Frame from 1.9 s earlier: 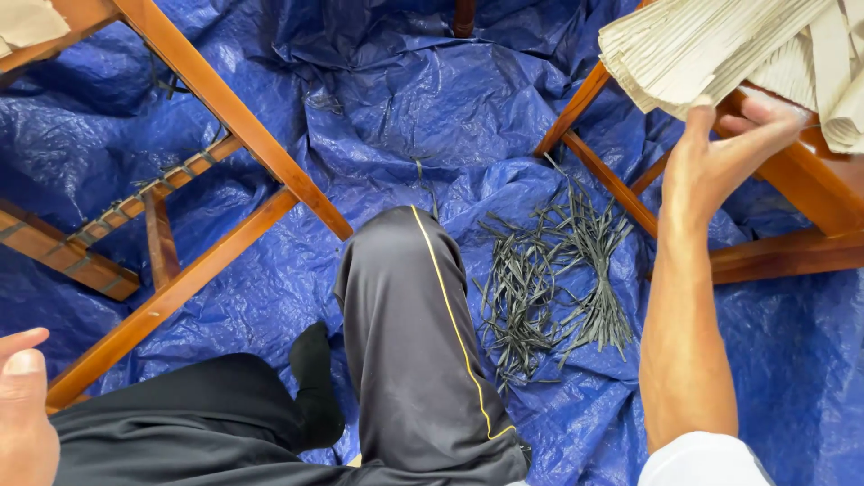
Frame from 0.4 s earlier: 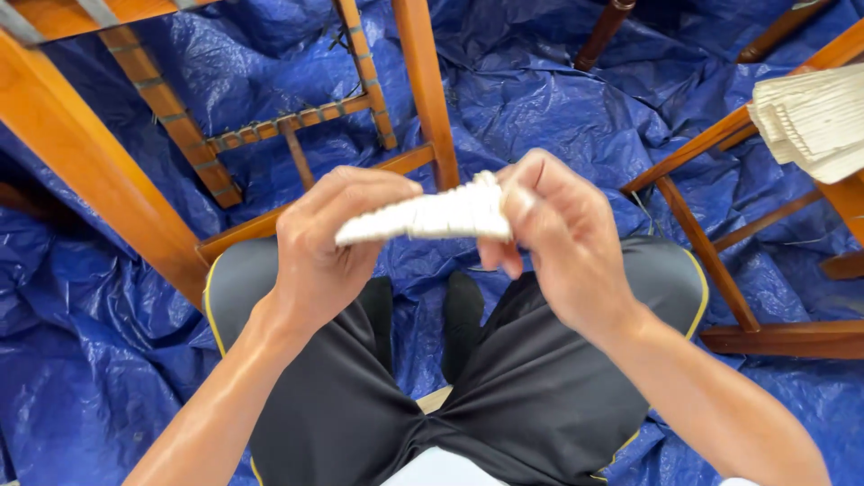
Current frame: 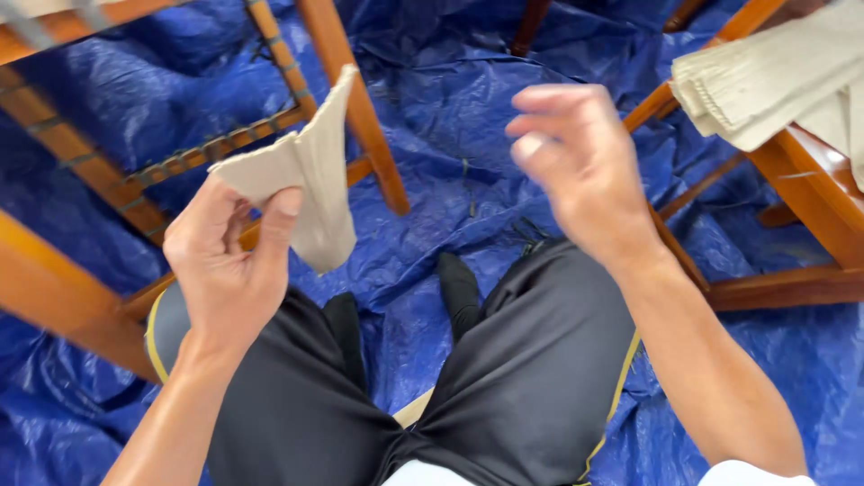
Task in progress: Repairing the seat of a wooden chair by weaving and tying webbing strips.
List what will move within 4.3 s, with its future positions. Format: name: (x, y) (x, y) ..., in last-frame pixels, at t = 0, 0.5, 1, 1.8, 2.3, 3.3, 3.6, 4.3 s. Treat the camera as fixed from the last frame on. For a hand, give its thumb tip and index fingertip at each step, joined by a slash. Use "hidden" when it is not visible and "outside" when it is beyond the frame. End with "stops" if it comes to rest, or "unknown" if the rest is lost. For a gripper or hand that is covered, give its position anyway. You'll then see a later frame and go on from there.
stack of corrugated cardboard strips: (776, 74) (815, 111) (805, 121) (780, 123) (727, 201) (204, 279) (222, 257) (286, 147)
creased corrugated cardboard strip: (300, 175) (374, 181) (345, 201) (322, 181) (306, 199) (314, 442) hidden hidden
left hand: (298, 196)/(287, 183) (355, 187)/(354, 176) (329, 214)/(332, 199) (311, 189)/(302, 153) (264, 156)/(276, 132) (112, 185)/(180, 168) (176, 183)/(236, 156) (145, 172)/(297, 114)
right hand: (531, 145)/(539, 106) (855, 160)/(815, 144) (792, 202)/(744, 181) (737, 152)/(738, 137) (688, 308)/(662, 275) (407, 344)/(376, 299) (419, 338)/(399, 323) (358, 216)/(346, 221)

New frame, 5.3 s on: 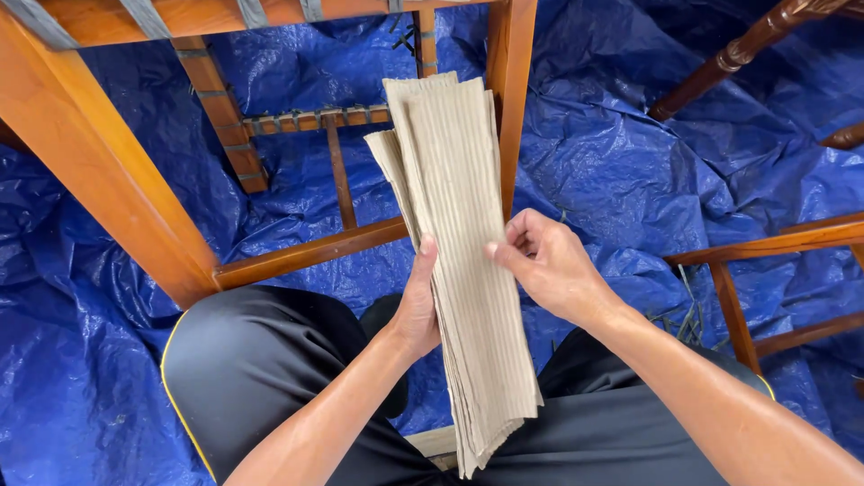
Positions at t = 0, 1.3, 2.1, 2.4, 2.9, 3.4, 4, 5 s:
stack of corrugated cardboard strips: (459, 263) (449, 253) (449, 242) (432, 243) (436, 245) (448, 231) (471, 230) (469, 238)
corrugated cardboard strip: hidden hidden (458, 228) (491, 219) (476, 222) (490, 216) (508, 229) (512, 237)
left hand: (427, 237)/(484, 238) (433, 241)/(463, 230) (419, 237)/(459, 230) (431, 239)/(440, 230) (445, 246)/(453, 229) (461, 254)/(468, 240) (475, 267)/(477, 246) (473, 268)/(476, 253)
right hand: (492, 247)/(510, 248) (484, 264)/(511, 234) (504, 240)/(514, 244) (523, 220)/(532, 213) (512, 227)/(522, 209) (510, 232)/(523, 187) (516, 220)/(549, 165) (521, 213)/(538, 211)

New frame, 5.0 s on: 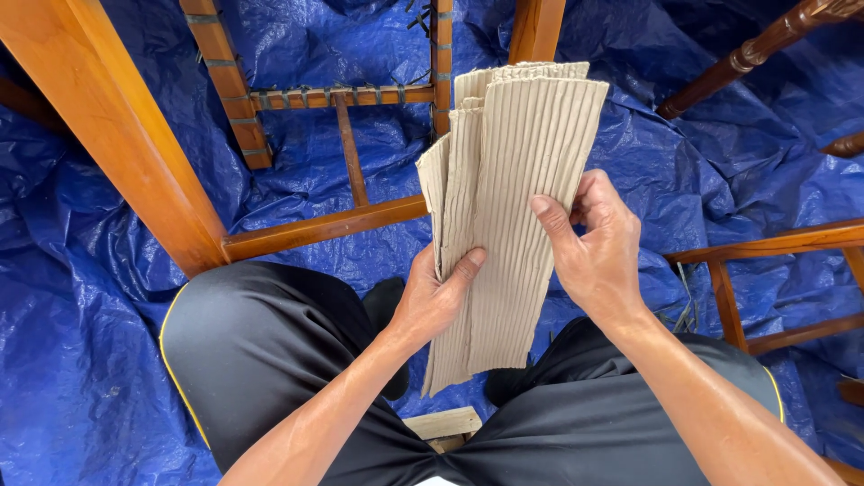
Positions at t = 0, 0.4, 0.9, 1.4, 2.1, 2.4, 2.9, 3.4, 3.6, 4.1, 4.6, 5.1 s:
stack of corrugated cardboard strips: (479, 223) (490, 235) (475, 229) (441, 221) (458, 201) (470, 208) (471, 201) (435, 210) (390, 202) (367, 156) (412, 137) (602, 104)
corrugated cardboard strip: (524, 223) (571, 248) (552, 248) (494, 274) (495, 281) (487, 289) (492, 276) (565, 244) (589, 245) (601, 145) (534, 160) (470, 174)
left hand: (483, 252)/(485, 239) (480, 252)/(479, 237) (463, 236)/(460, 222) (377, 212)/(424, 187) (413, 208)/(420, 186) (401, 205)/(447, 194) (449, 227)/(439, 187) (422, 209)/(432, 206) (367, 199)/(389, 186) (363, 225)/(359, 193) (432, 216)/(438, 218) (454, 186)/(435, 144)
right hand: (535, 198)/(552, 198) (579, 180)/(571, 180) (559, 182)/(555, 188) (502, 225)/(516, 225) (499, 239)/(497, 196) (488, 249)/(490, 195) (497, 234)/(495, 200) (586, 169)/(619, 125) (644, 147)/(648, 131) (619, 163)/(609, 148) (479, 261)/(507, 205) (633, 232)/(631, 212)

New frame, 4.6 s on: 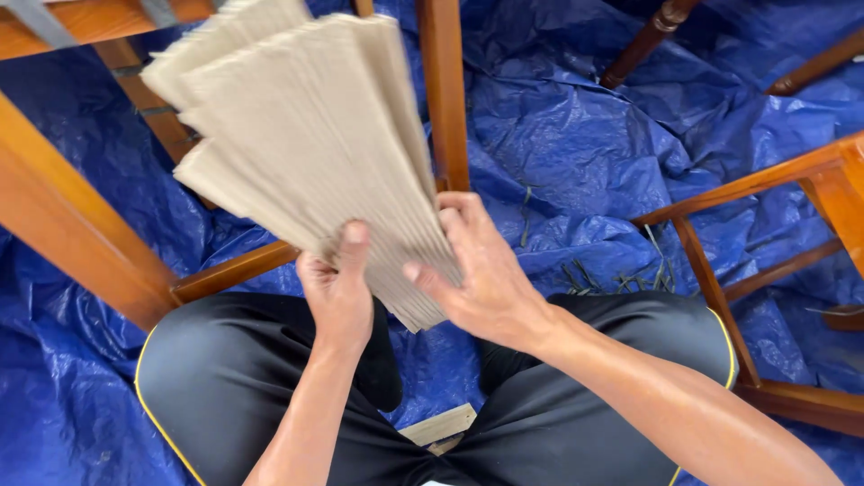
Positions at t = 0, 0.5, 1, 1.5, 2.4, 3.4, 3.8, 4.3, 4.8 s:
stack of corrugated cardboard strips: (331, 155) (492, 89) outside (857, 223) stops
corrugated cardboard strip: (436, 158) (376, 184) (385, 207) (383, 179) (367, 177) (356, 179) (348, 181) (334, 181) (343, 182)
loose pile of dark rubber strips: hidden hidden (746, 275) (746, 275) (546, 216) (525, 226) stops
tied bundle of dark rubber strips: (607, 281) (607, 281) (607, 281) (607, 281) (607, 281) (686, 254) (654, 213) stops
left hand: (359, 230)/(370, 230) (357, 200)/(333, 162) (377, 214)/(371, 193) (390, 217)/(385, 200) (383, 220)/(378, 209) (369, 223)/(367, 208) (363, 230)/(361, 216) (352, 234)/(350, 220) (359, 233)/(360, 218)
right hand: (407, 265)/(426, 205) (543, 210)/(540, 190) outside unknown

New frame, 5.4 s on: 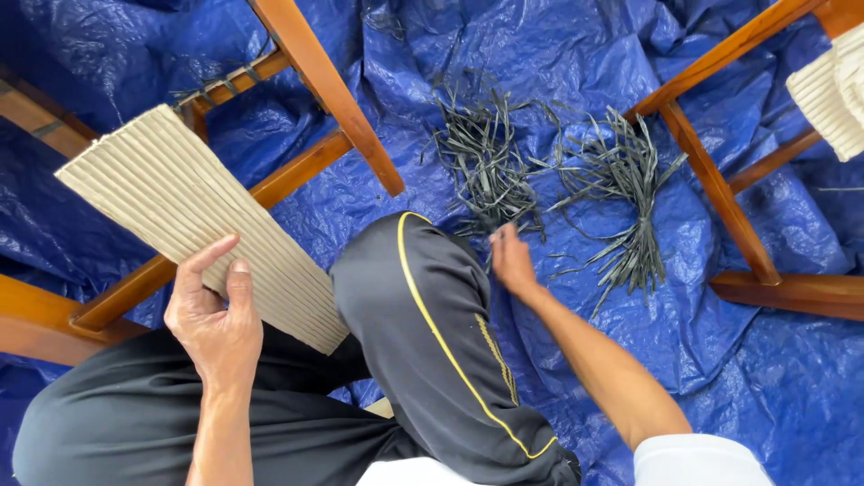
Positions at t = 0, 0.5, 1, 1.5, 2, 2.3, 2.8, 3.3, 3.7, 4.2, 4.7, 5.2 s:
corrugated cardboard strip: (209, 227) (235, 131) (305, 79) (311, 35) (274, 38) (280, 35) (277, 44) (280, 42) (279, 37) (279, 23) (293, 21) (260, 16)
single gray rubber strip: hidden (456, 42) (320, 61) (326, 26) outside outside (324, 38) (323, 36) (328, 49) (293, 29) (254, 7) outside
left hand: (241, 260)/(229, 240) (239, 159)/(153, 67) (336, 82)/outside (281, 10)/outside (253, 12)/(220, 10) (259, 3)/(226, 8) outside/(231, 13) outside/(229, 0) (251, 5)/outside (270, 12)/outside outside outside
right hand: (488, 238)/(497, 236) (497, 59)/(491, 53) (349, 135)/(328, 80) (334, 19)/(330, 28) (316, 43)/(324, 38) (313, 46)/(322, 32) (287, 84)/(315, 79) (280, 57)/(316, 75) (288, 72)/(321, 82) outside outside outside

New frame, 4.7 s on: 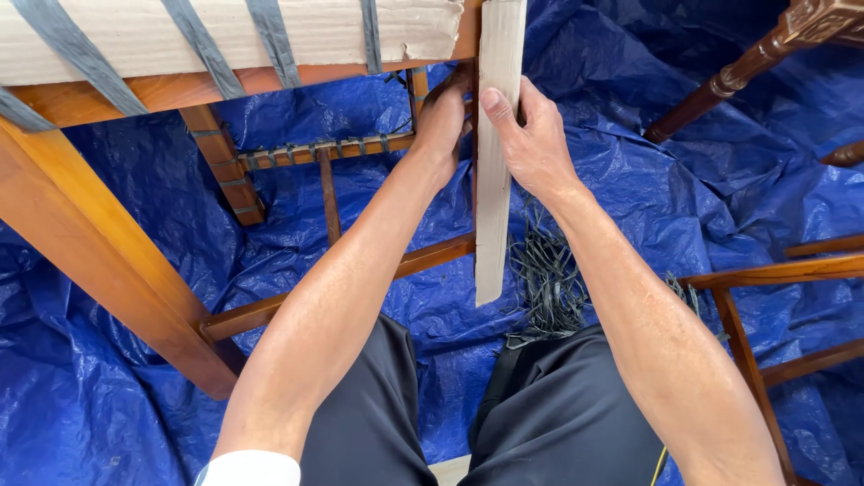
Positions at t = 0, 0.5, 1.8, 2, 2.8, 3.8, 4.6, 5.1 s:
corrugated cardboard strip: (497, 135) (489, 132) (479, 134) stops
single gray rubber strip: (481, 120) (462, 97) (500, 115) (492, 121) (489, 114) (475, 124) (485, 123) (473, 119)
left hand: (465, 70)/(484, 72) (436, 84)/(449, 93) (477, 143)/(474, 131) (483, 150)/(485, 135) (470, 139)/(476, 116) (438, 108)/(447, 115) (432, 91)/(437, 100) (422, 84)/(426, 91)
right hand: (484, 91)/(489, 99) (466, 95)/(511, 92) (488, 122)/(482, 112) (488, 121)/(488, 111) (484, 121)/(477, 129) (482, 137)/(496, 138) (519, 123)/(530, 128) (490, 124)/(489, 119)

